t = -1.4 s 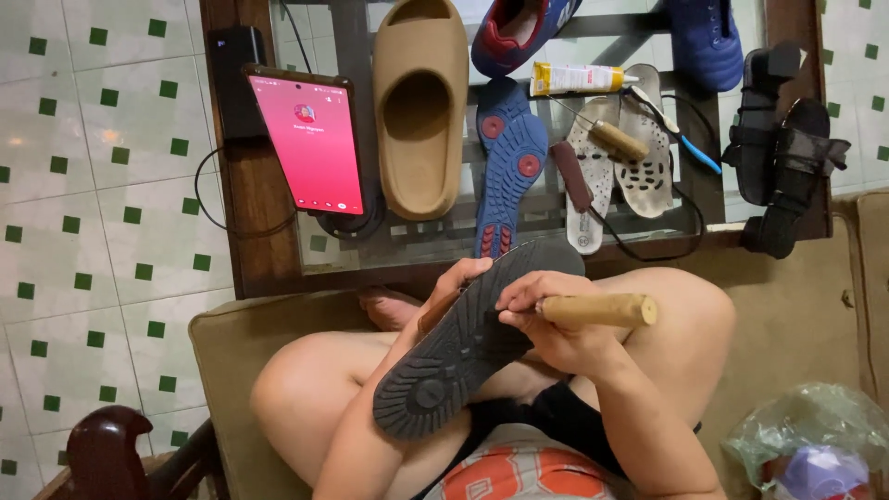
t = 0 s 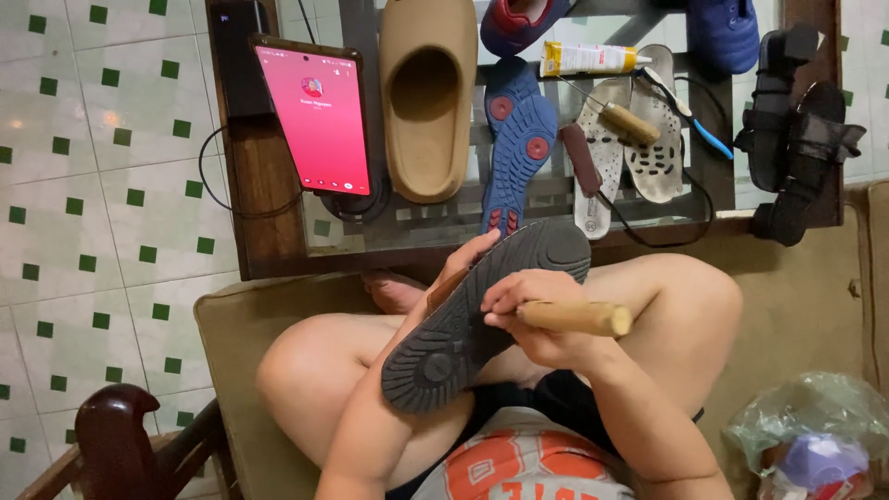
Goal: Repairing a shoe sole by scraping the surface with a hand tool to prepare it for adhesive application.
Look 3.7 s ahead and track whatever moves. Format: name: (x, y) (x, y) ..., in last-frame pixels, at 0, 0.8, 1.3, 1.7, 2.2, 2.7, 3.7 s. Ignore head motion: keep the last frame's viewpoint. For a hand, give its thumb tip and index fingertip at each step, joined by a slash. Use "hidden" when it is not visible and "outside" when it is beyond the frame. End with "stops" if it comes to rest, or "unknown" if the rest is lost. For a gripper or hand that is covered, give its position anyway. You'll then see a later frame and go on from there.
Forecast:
scraping tool with long wooden handle: (561, 317) (567, 304) (575, 319) (591, 291) (576, 310) (635, 285) (635, 310)
left hand: (490, 271)/(496, 242) (494, 274)/(496, 238) (495, 288)/(494, 243) stops
right hand: (485, 310)/(502, 315) (477, 282)/(493, 291) (489, 314)/(505, 318) (508, 255)/(521, 270) (495, 310)/(511, 312) (533, 277)/(548, 276) (537, 291)/(555, 292)

